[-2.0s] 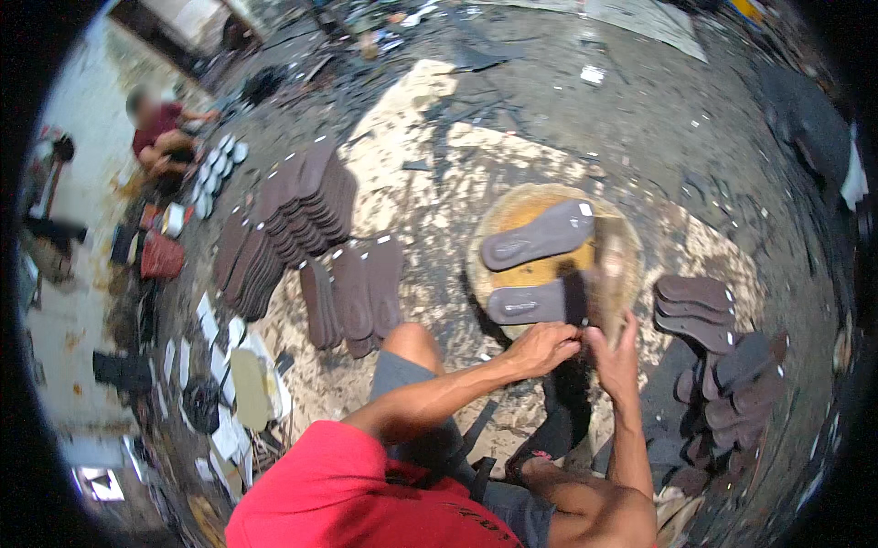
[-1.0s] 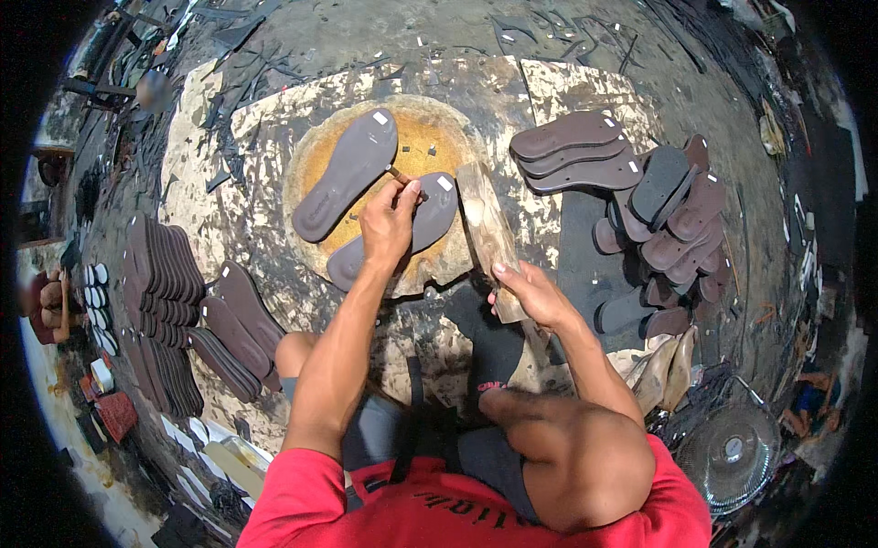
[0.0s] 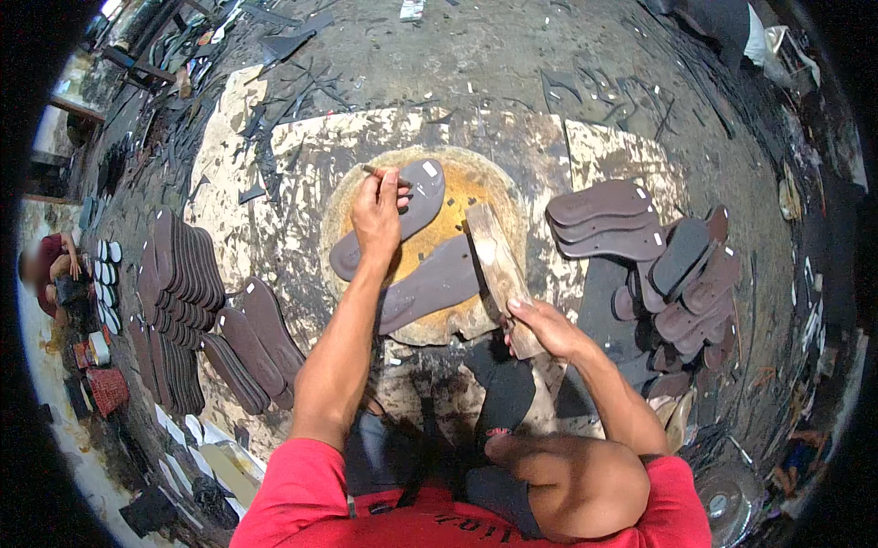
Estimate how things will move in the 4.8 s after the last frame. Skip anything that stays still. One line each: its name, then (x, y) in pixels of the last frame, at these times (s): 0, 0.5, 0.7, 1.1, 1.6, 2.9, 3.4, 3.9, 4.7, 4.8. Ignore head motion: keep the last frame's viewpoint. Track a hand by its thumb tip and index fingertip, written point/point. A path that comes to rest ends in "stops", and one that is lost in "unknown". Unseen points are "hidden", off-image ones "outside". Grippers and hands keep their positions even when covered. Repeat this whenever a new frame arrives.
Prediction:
wooden club mallet: (501, 278) (631, 129) (436, 198) (465, 210) (529, 97) (398, 263) (444, 270) (426, 302) (569, 276) (684, 343)
small metal hole punch: (381, 175) (401, 174) (399, 185) (328, 207) (347, 218) (360, 245) (377, 271) (386, 280) (392, 293) (395, 294)
left hand: (395, 177)/(404, 183) (409, 174)/(409, 177) (410, 196)/(417, 180) (331, 198)/(344, 200) (355, 225)/(356, 226) (382, 255)/(378, 246) (384, 270)/(388, 268) (402, 287)/(398, 277) (397, 301)/(397, 296) (405, 308)/(402, 300)
right hand: (512, 301)/(502, 317) (640, 185)/(569, 170) (449, 234)/(464, 237) (478, 232)/(479, 258) (518, 156)/(484, 108) (421, 296)/(435, 283) (462, 294)/(453, 313) (449, 337)/(453, 325) (566, 337)/(530, 330) (666, 460)/(595, 301)

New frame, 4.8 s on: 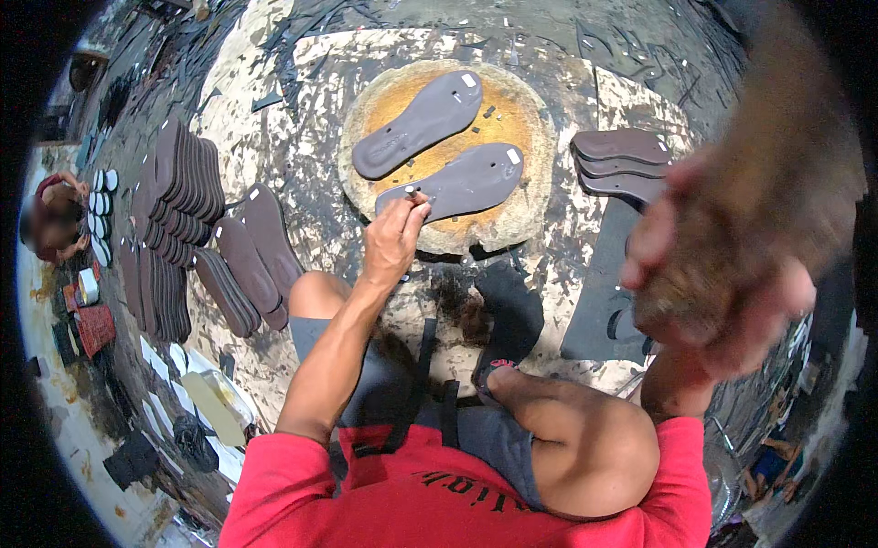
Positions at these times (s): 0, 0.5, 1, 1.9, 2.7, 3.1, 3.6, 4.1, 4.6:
wooden club mallet: (755, 192) (475, 225) (531, 188) (529, 166) (525, 177) (540, 173) (533, 187) (539, 212) (578, 205)
small metal hole punch: (414, 196) (423, 198) (495, 251) (500, 222) (487, 227) (499, 249) (488, 210) (482, 150) (501, 175)
brown sandal sole: (456, 185) (456, 185) (459, 182) (693, 224) stops
brown sandal sole: hidden hidden hidden (273, 225) (330, 136) (464, 183) (452, 189) stops
left hand: (423, 211)/(420, 204) (413, 198)/(409, 195) (439, 232)/(439, 187) (300, 238)/(259, 224) (334, 199)/(310, 155) (450, 216)/(451, 175) (497, 210)/(500, 208) (493, 164)/(487, 159) (491, 183)/(494, 172)
right hand: (769, 292)/(657, 173) (486, 259)/(483, 259) (510, 235)/(518, 210) (520, 199)/(515, 205) (508, 207)/(501, 207) (521, 220)/(529, 199) (521, 230)/(519, 217) (541, 240)/(526, 249) (577, 256)/(578, 206)

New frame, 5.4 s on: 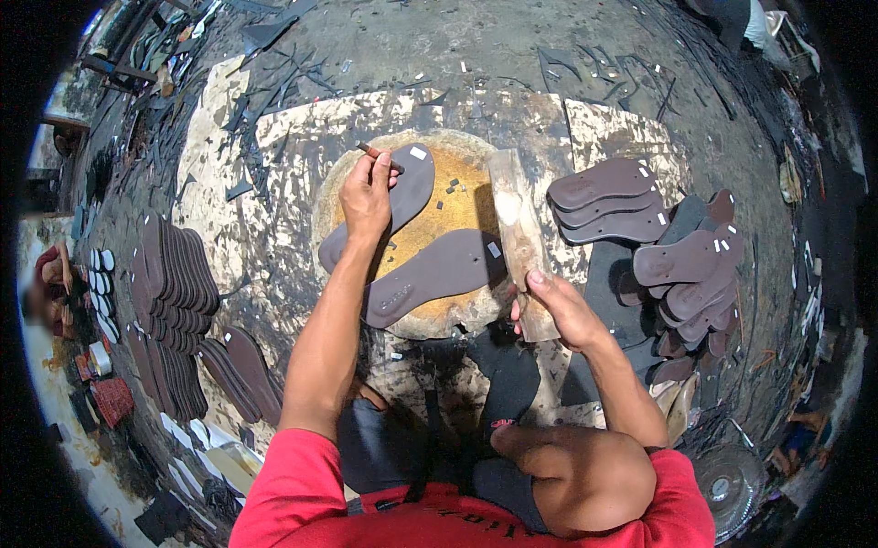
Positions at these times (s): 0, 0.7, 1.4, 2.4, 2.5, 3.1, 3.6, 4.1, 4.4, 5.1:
wooden club mallet: (520, 240) (456, 181) (535, 88) (627, 190) (469, 252) (462, 258) (438, 282) (469, 290) (585, 356) (495, 267)
small metal hole punch: (377, 156) (401, 163) (336, 211) (355, 231) (369, 233) (373, 260) (385, 260) (385, 277) (410, 286) (477, 339)
left hand: (384, 154)/(390, 157) (399, 173)/(397, 160) (345, 221)/(344, 215) (363, 242)/(362, 237) (367, 245)/(364, 236) (380, 263)/(385, 262) (400, 277)/(393, 268) (398, 285)/(396, 284) (408, 300)/(406, 289) (422, 313)/(414, 267)
right hand: (532, 270)/(510, 291) (461, 214)/(468, 238) (524, 163)/(444, 134) (560, 249)/(460, 177) (426, 306)/(433, 278) (485, 290)/(473, 319) (459, 329)/(459, 313) (485, 316)/(476, 334) (477, 381)/(487, 333) (490, 320)/(493, 291)

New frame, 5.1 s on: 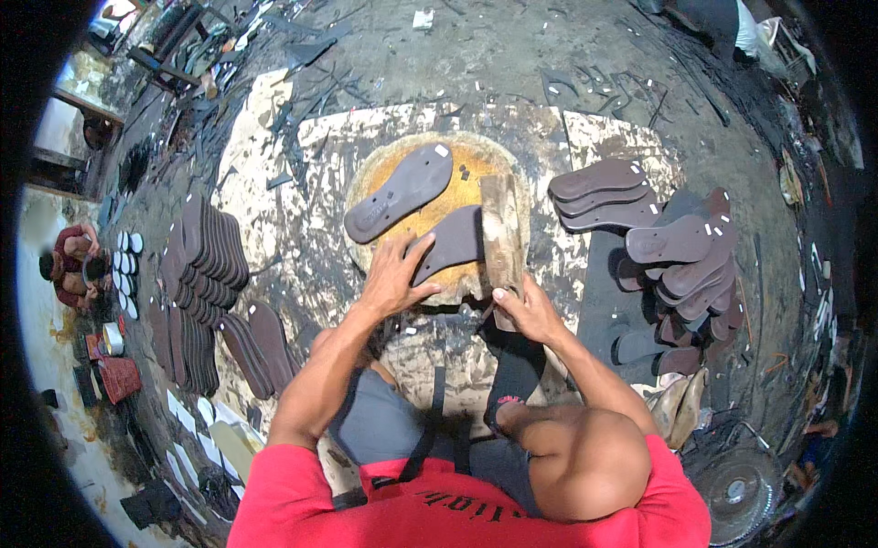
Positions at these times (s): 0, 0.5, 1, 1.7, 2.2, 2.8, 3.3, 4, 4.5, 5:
wooden club mallet: (502, 247) (515, 217) (520, 241) (540, 235) (513, 237) (527, 243) (525, 262) (520, 264) (544, 200) (478, 197)
small metal hole punch: (486, 312) (494, 307) (502, 302) (498, 301) (485, 303) (462, 260) (465, 222) (428, 216) (436, 171) (436, 188)
brown sandal sole: (450, 241) (571, 202) (570, 225) stops
brown sandal sole: hidden hidden (249, 342) (407, 170) (461, 262) (454, 273) stops
left hand: (437, 287)/(432, 244) (502, 272)/(493, 213) (276, 351)/(240, 348) (404, 218)/(400, 174) (483, 316)/(480, 282) (474, 254)/(477, 258) (478, 226)/(473, 230) (448, 210)/(448, 209) (446, 174)/(445, 178) (455, 191)/(455, 182)
right hand: (497, 291)/(501, 271) (507, 287)/(504, 277) (515, 277)/(513, 272) (525, 275)/(524, 266) (511, 283)/(520, 268) (522, 283)/(527, 274) (530, 282)/(524, 292) (533, 289)/(520, 304) (563, 231)/(541, 257) (493, 214)/(506, 208)

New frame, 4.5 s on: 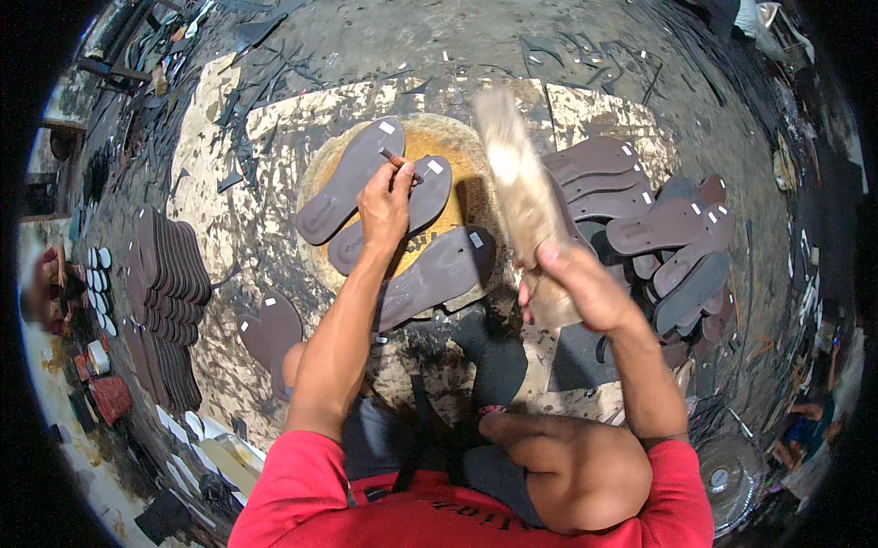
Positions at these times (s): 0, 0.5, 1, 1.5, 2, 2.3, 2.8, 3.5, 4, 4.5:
wooden club mallet: (525, 205) (445, 200) (465, 214) (512, 45) (434, 174) (410, 163) (382, 199) (533, 103) (410, 213) (627, 104)
small metal hole punch: (397, 162) (398, 183) (350, 129) (365, 135) (305, 147) (306, 188) (331, 187) (331, 198) (340, 211) (351, 211)
left hand: (408, 166)/(408, 169) (420, 185)/(419, 174) (354, 126)/(361, 130) (372, 142)/(371, 141) (317, 150)/(327, 151) (311, 185)/(319, 187) (338, 195)/(331, 187) (343, 210)/(339, 203) (340, 205)/(350, 205) (363, 220)/(361, 215)
right hand: (549, 247)/(521, 273) (463, 226)/(479, 209) (479, 233)/(471, 258) (509, 49)/(477, 99) (441, 185)/(448, 206) (428, 183)/(429, 213) (394, 236)/(411, 243) (360, 194)/(373, 156) (421, 233)/(429, 256) (681, 197)/(513, 139)

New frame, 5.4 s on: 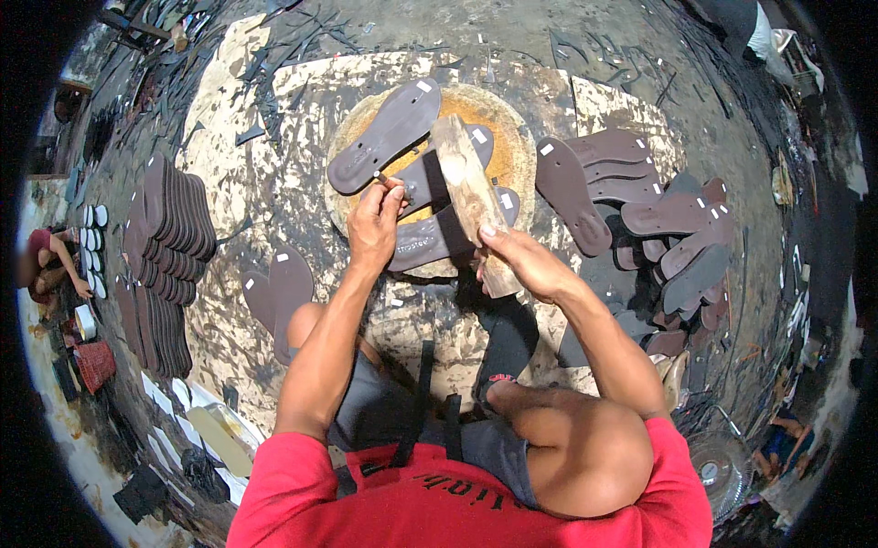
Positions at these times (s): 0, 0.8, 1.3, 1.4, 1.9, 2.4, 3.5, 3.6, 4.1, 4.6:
wooden club mallet: (472, 203) (464, 230) (488, 207) (488, 206) (494, 233) (462, 234) (478, 249) (492, 244) (553, 213) (522, 196)
small metal hole punch: (387, 182) (332, 182) (444, 249) (441, 248) (406, 194) (415, 213) (431, 226) (438, 214) (508, 282) (476, 278)
brown sandal sole: (442, 236) (442, 236) (442, 236) (442, 236) (442, 236) (442, 236) (442, 236) (442, 236) (471, 206) (401, 113)
left hand: (398, 191)/(401, 191) (397, 201)/(392, 198) (452, 250)/(454, 248) (426, 236)/(430, 235) (415, 196)/(415, 196) (428, 221)/(423, 212) (439, 241)/(437, 228) (436, 227)/(432, 220) (455, 258)/(455, 216) (383, 177)/(385, 129)
right hand: (486, 229)/(476, 249) (474, 256)/(471, 260) (484, 246)/(481, 239) (485, 248)/(488, 246) (501, 251)/(487, 270) (500, 266)/(488, 255) (495, 290)/(493, 276) (502, 282)/(495, 281) (529, 258)/(530, 240) (506, 240)/(509, 227)

